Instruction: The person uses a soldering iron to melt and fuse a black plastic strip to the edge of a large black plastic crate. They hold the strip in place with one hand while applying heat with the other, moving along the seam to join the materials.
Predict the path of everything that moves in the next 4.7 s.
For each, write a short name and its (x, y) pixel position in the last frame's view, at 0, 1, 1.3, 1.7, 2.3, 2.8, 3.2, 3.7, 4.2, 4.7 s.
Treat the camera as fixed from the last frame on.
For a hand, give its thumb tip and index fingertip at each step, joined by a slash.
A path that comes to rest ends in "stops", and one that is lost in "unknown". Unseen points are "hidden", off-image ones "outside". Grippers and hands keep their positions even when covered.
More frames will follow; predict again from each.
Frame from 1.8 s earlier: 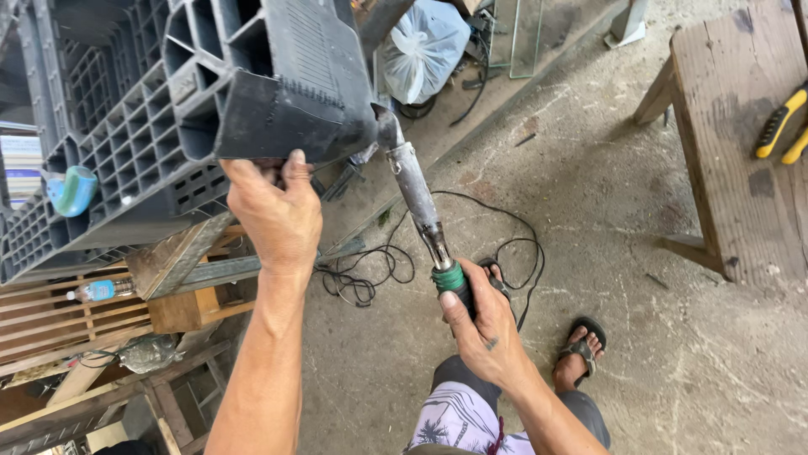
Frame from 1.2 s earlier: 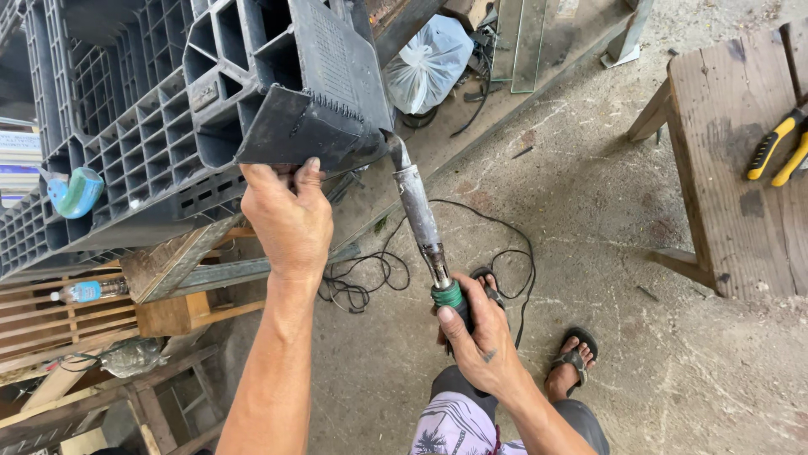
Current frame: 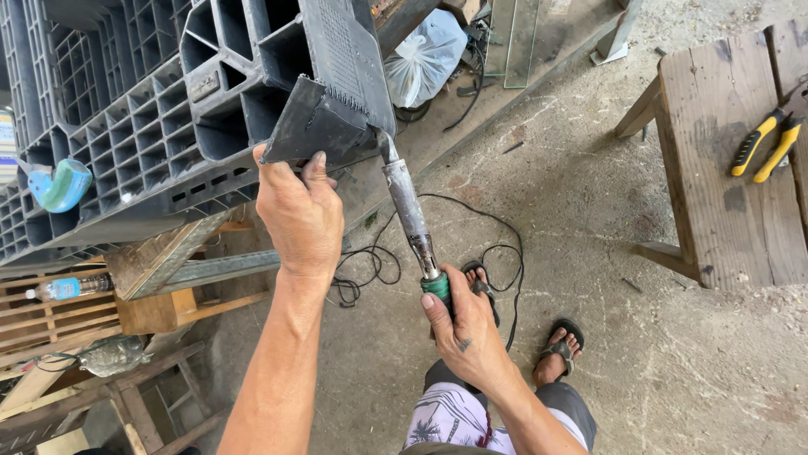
green-handled soldering iron: (417, 235) (416, 235) (413, 233) (406, 234) (409, 236) (401, 238) (399, 237) (397, 233) stops
black plastic strip: (313, 124) (318, 125) (314, 121) (305, 123) (296, 122) (297, 122) (293, 120) (294, 116) stops
left hand: (319, 154)/(296, 141) (319, 154)/(303, 143) (316, 152)/(292, 138) (310, 153)/(285, 140) (305, 149)/(278, 139) (307, 150)/(279, 139) (304, 149)/(278, 136) (307, 148)/(278, 133) stops
right hand: (426, 297)/(435, 271) (420, 300)/(437, 276) (418, 306)/(436, 267) (416, 321)/(431, 260) (421, 313)/(431, 266) (414, 313)/(426, 267) (412, 309)/(424, 266) (406, 303)/(421, 261) stops

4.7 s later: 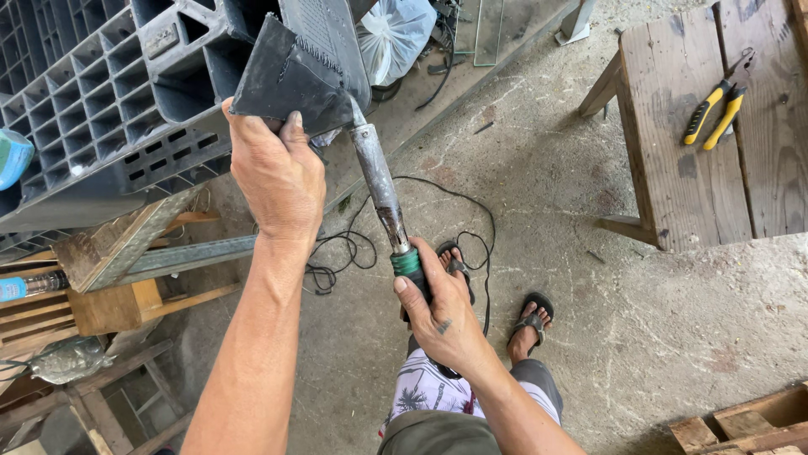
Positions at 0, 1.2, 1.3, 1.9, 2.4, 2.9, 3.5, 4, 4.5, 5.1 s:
green-handled soldering iron: (388, 209) (406, 198) (405, 198) (405, 197) (405, 195) (402, 203) (389, 217) stops
left hand: (295, 113)/(259, 91) (295, 117)/(252, 91) (295, 117)/(255, 92) (296, 116)/(251, 89) (295, 119)/(251, 90) (296, 116)/(246, 85) (296, 111)/(235, 83) (297, 111)/(241, 83) (301, 110)/(240, 77) (303, 110)/(256, 82)
right hand: (397, 284)/(408, 241) (421, 276)/(432, 226) (422, 277)/(433, 225) (419, 278)/(430, 226) (418, 274)/(430, 241) (413, 276)/(417, 243) (395, 298)/(405, 259) (390, 294)/(401, 256) (390, 289)/(403, 252) (388, 286)/(399, 253)

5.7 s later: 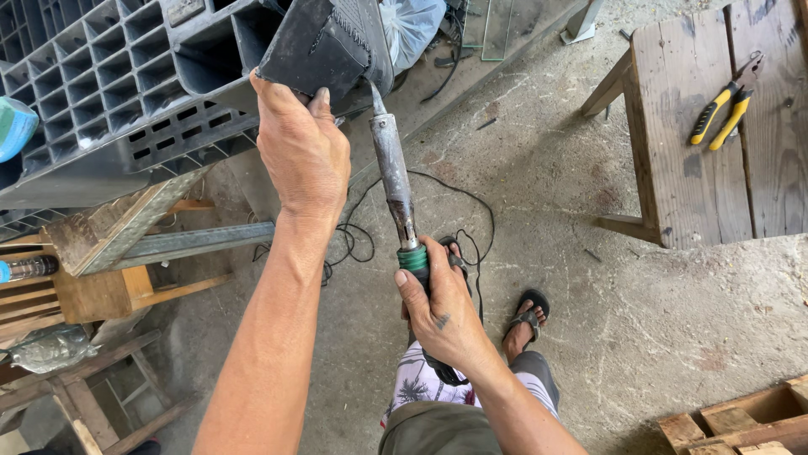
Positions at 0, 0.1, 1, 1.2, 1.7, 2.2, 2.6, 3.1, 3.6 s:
left hand: (324, 94)/(268, 57) (323, 92)/(260, 57) (322, 94)/(261, 55) (323, 92)/(263, 60) (316, 93)/(245, 61) stops

